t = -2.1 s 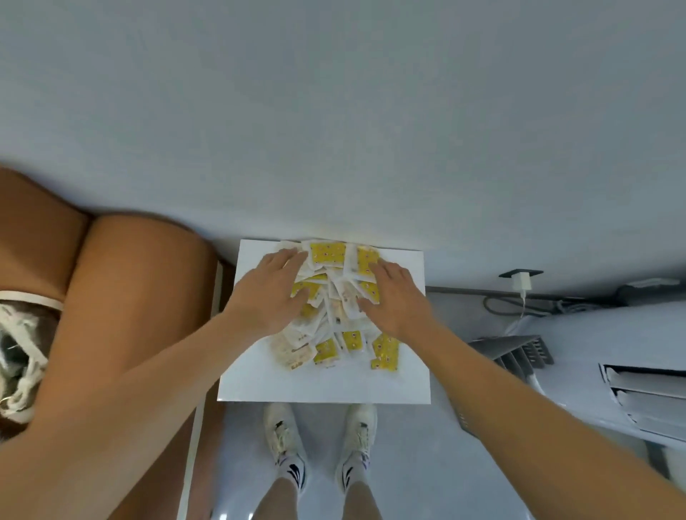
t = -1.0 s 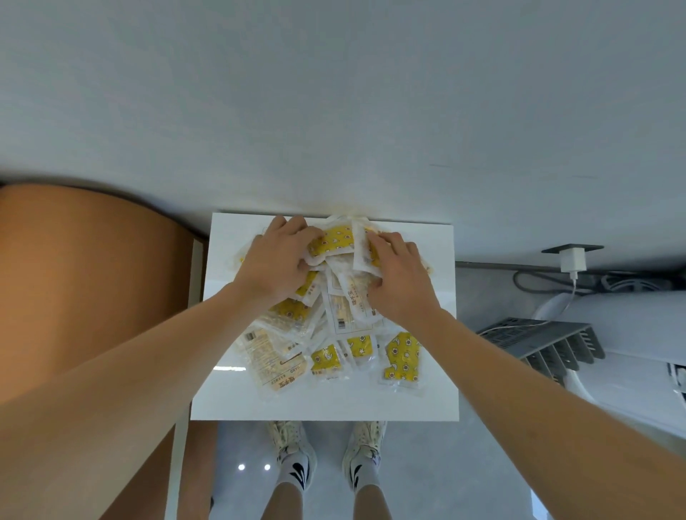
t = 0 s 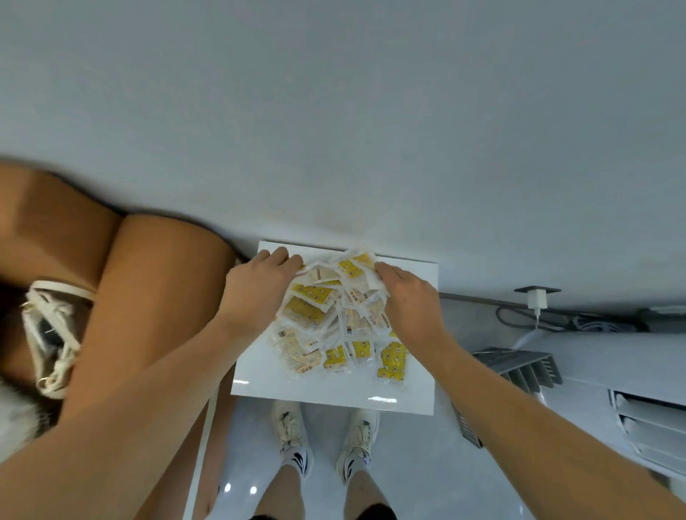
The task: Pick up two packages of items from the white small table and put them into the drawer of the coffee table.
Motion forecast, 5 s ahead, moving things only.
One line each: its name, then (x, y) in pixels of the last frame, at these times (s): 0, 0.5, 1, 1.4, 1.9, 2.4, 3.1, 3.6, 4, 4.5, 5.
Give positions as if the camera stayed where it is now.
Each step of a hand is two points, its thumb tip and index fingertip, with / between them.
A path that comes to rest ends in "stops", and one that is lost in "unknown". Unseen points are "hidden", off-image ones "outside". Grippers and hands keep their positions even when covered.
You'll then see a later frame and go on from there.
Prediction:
yellow and white snack packet: (309, 262) outside hidden hidden hidden outside outside hidden hidden hidden hidden
yellow and white snack packet: (374, 274) outside hidden hidden outside outside outside hidden hidden hidden hidden
left hand: (260, 292)/(282, 280) outside unknown
right hand: (405, 303)/(382, 273) (152, 509)/(91, 512) unknown

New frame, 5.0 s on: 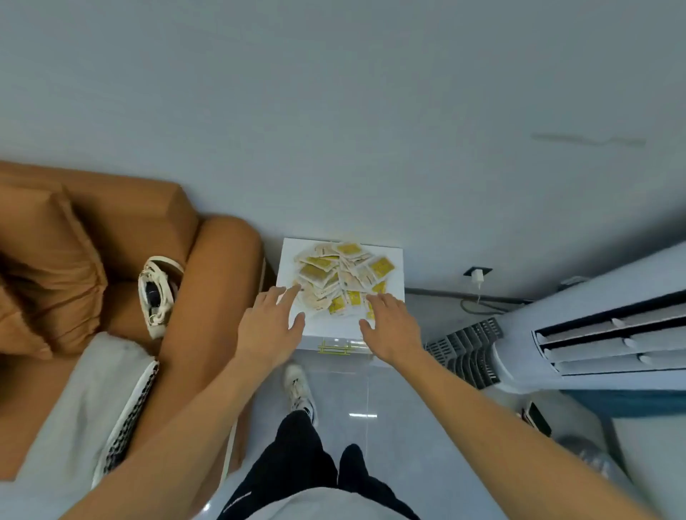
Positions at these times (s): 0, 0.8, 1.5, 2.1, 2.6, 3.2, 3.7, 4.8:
yellow and white snack packet: hidden (355, 258) (358, 256) (366, 254) (366, 257) (350, 241) (170, 285) hidden
yellow and white snack packet: hidden (382, 262) (372, 269) (372, 270) (371, 272) (375, 248) (238, 250) hidden
left hand: (300, 314)/(297, 288) (342, 265)/(356, 246) (357, 263)/(354, 250) (364, 261)/(360, 252) (357, 261)/(359, 256) (326, 250)/(346, 234) (187, 325)/(172, 274) unknown
right hand: (362, 318)/(369, 294) (351, 276)/(375, 258) (373, 283)/(373, 262) (377, 282)/(374, 262) (379, 282)/(370, 265) (390, 262)/(375, 239) (274, 255)/(229, 233) unknown

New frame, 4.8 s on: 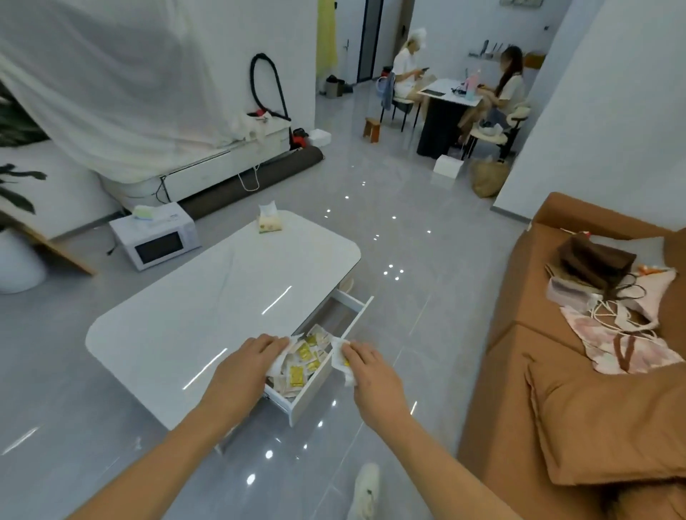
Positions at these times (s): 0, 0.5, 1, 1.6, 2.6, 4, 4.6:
yellow and white snack packet: (283, 355) (298, 345) (289, 358) hidden hidden hidden hidden
yellow and white snack packet: (342, 359) (321, 323) (302, 343) (309, 296) hidden hidden hidden
left hand: (250, 382)/(285, 344) (290, 361)/(298, 338) (285, 370)/(284, 353) (297, 299)/(293, 290) outside outside outside
right hand: (363, 385)/(344, 348) (337, 334)/(321, 320) (318, 352)/(305, 342) (325, 294)/(326, 284) outside unknown

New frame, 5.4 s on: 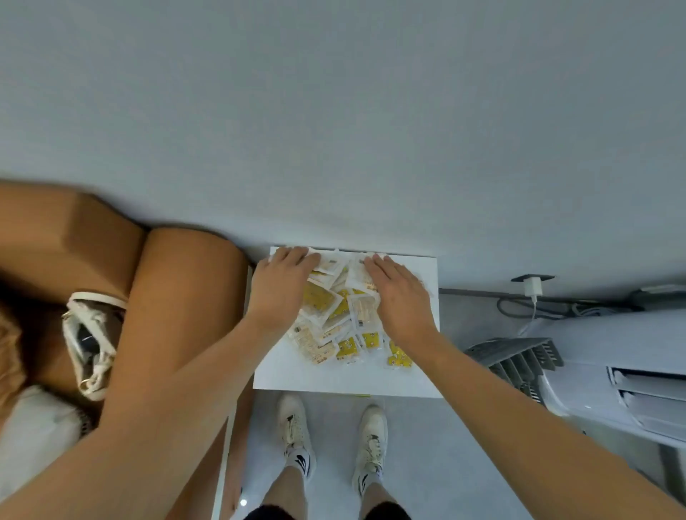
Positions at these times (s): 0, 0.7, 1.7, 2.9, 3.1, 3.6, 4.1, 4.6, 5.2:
yellow and white snack packet: (325, 265) hidden hidden outside outside hidden hidden hidden hidden
yellow and white snack packet: (362, 274) outside hidden outside outside outside hidden hidden hidden
right hand: (396, 301)/(372, 261) outside unknown

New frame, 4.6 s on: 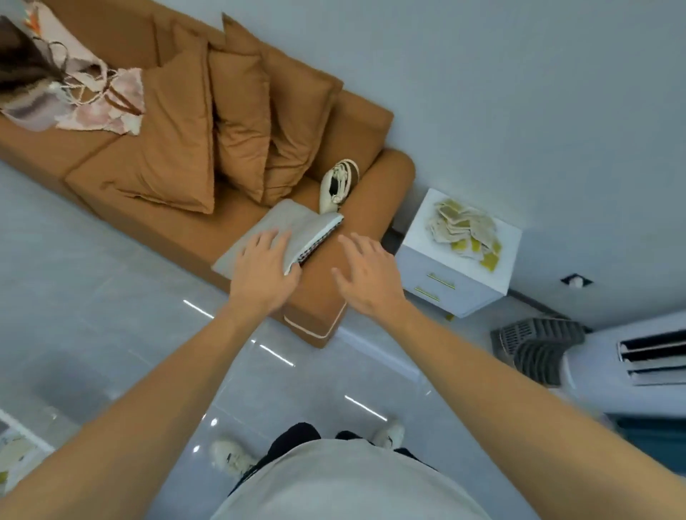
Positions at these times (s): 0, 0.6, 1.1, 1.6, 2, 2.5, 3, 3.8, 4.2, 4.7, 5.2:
yellow and white snack packet: hidden (454, 212) (454, 212) (455, 219) (457, 212) (460, 214) (471, 192) (392, 139) (237, 324) outside outside
yellow and white snack packet: hidden (478, 233) (478, 233) (478, 233) (475, 231) (478, 226) (490, 204) (422, 130) (277, 272) (48, 458) outside
left hand: (294, 266)/(285, 238) (472, 215)/(469, 196) (459, 204)/(467, 188) (452, 223)/(463, 204) (452, 220)/(459, 211) (452, 216)/(459, 211) (459, 193)/(468, 188) (388, 165)/(387, 138) (248, 364)/(229, 336) outside outside
right hand: (335, 268)/(343, 239) (513, 234)/(522, 218) (489, 225)/(500, 210) (473, 236)/(489, 216) (471, 241)/(483, 220) (485, 237)/(484, 221) (504, 215)/(498, 199) (443, 141)/(424, 119) (315, 258)/(287, 261) (90, 415)/(48, 439) outside

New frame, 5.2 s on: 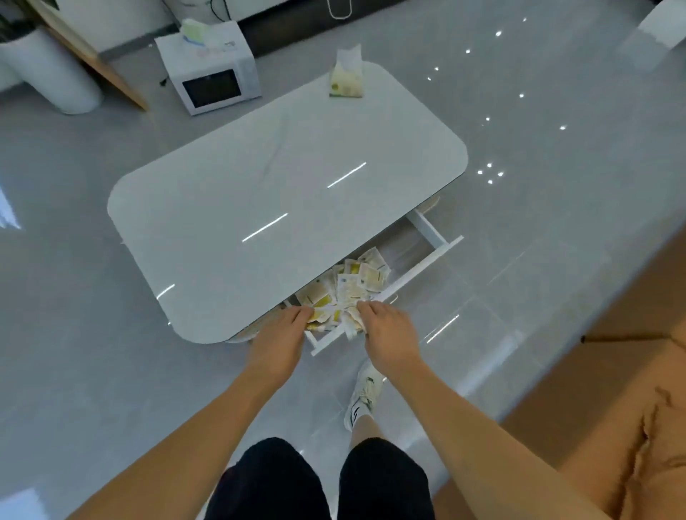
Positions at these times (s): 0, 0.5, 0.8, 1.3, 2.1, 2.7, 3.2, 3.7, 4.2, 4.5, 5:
yellow and white snack packet: (322, 317) (328, 292) (326, 288) hidden hidden hidden hidden hidden hidden hidden hidden
yellow and white snack packet: (353, 318) (349, 289) (349, 286) (351, 258) hidden hidden hidden hidden hidden hidden hidden
left hand: (292, 339)/(309, 318) (317, 312)/(323, 289) (321, 305)/(323, 288) (332, 272)/(331, 252) outside/(555, 476) unknown
right hand: (379, 335)/(364, 314) (368, 287)/(358, 278) (362, 288)/(353, 275) (357, 263)/(369, 243) outside unknown

